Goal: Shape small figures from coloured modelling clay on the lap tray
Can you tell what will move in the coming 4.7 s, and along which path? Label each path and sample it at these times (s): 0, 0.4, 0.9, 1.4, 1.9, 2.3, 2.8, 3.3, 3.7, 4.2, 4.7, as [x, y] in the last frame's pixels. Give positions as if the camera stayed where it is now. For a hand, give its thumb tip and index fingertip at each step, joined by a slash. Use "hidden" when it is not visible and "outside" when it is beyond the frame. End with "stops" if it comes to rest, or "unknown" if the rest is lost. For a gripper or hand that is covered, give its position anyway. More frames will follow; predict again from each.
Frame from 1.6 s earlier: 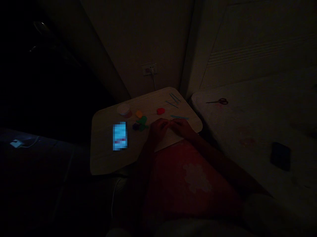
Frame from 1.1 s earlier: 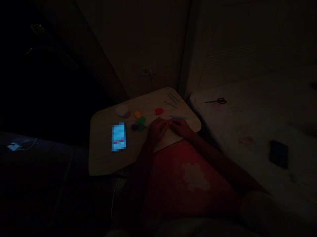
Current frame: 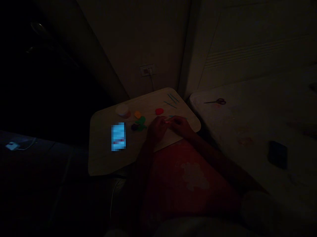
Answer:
pink clay figure: [167, 121] [166, 123] [167, 124] [167, 125] [167, 125] [157, 120] [157, 122] [160, 121] [161, 123] stops
left hand: [168, 124]/[167, 120] [167, 124]/[167, 124] [167, 124]/[167, 124] [171, 128]/[169, 125] [169, 126]/[168, 125] [158, 119]/[161, 118] [159, 122]/[160, 122] [161, 119]/[157, 118] [162, 119]/[163, 120] [164, 120]/[163, 122] [165, 122]/[165, 122]

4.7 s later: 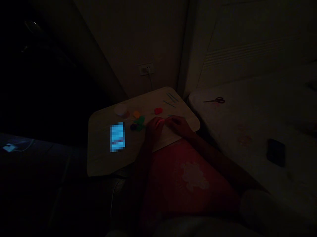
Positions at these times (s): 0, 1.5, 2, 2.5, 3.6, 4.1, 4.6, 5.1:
pink clay figure: [161, 122] [161, 122] [150, 118] [157, 122] [161, 120] [162, 123] [162, 123] [163, 120]
left hand: [164, 121]/[164, 122] [166, 123]/[161, 120] [157, 117]/[151, 116] [163, 121]/[157, 115] [166, 123]/[159, 115] [164, 121]/[163, 120] [164, 121]/[163, 119] [166, 122]/[163, 121]
right hand: [168, 122]/[166, 122] [166, 123]/[165, 126] [172, 121]/[172, 124] [167, 124]/[167, 123] [171, 117]/[174, 125] [169, 120]/[168, 122] stops

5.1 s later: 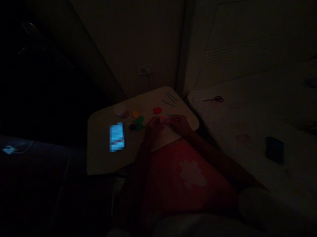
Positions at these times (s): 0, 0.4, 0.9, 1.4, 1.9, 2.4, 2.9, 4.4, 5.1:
right hand: [167, 121]/[167, 123] [166, 123]/[170, 124] [166, 122]/[168, 122] [166, 122]/[167, 125] [166, 122]/[164, 123] [167, 118]/[165, 120] [170, 116]/[167, 116] [169, 118]/[169, 120] [168, 120]/[170, 122]

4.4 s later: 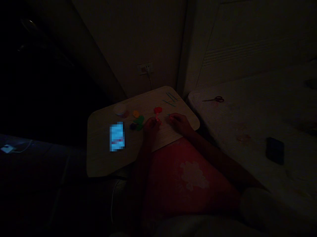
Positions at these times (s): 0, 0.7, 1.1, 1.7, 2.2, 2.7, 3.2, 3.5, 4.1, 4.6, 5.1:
pink clay figure: [158, 118] [159, 120] [159, 122] [158, 121] [159, 123] [158, 123] [150, 122] [148, 122] [150, 123] stops
small coral clay piece: [170, 119] [172, 118] [170, 118] [167, 119] [170, 120] [170, 121] [164, 123] [160, 124] hidden hidden hidden
left hand: [161, 121]/[158, 122] [162, 122]/[159, 124] [162, 124]/[160, 126] [161, 124]/[160, 126] [162, 124]/[161, 127] [161, 124]/[160, 127] [154, 122]/[153, 124] stops
right hand: [170, 118]/[169, 120] [169, 120]/[170, 122] [170, 117]/[166, 118] [167, 121]/[165, 118] [169, 122]/[167, 120] [169, 122]/[168, 119] [160, 120]/[160, 122] [157, 124]/[161, 124] [159, 123]/[158, 125] [159, 124]/[159, 125] [161, 121]/[158, 122]

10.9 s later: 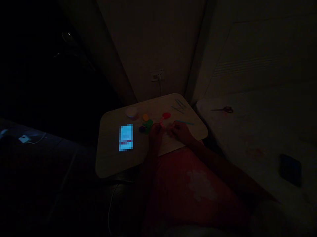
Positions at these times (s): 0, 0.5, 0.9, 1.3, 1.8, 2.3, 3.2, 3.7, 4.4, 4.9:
right hand: [168, 128]/[171, 132] [170, 126]/[166, 128] [168, 127]/[166, 129] [166, 130]/[169, 132] [171, 124]/[172, 133] [170, 125]/[168, 124] [170, 125]/[168, 124] [170, 126]/[171, 131] [170, 126]/[167, 123] [169, 127]/[167, 124]

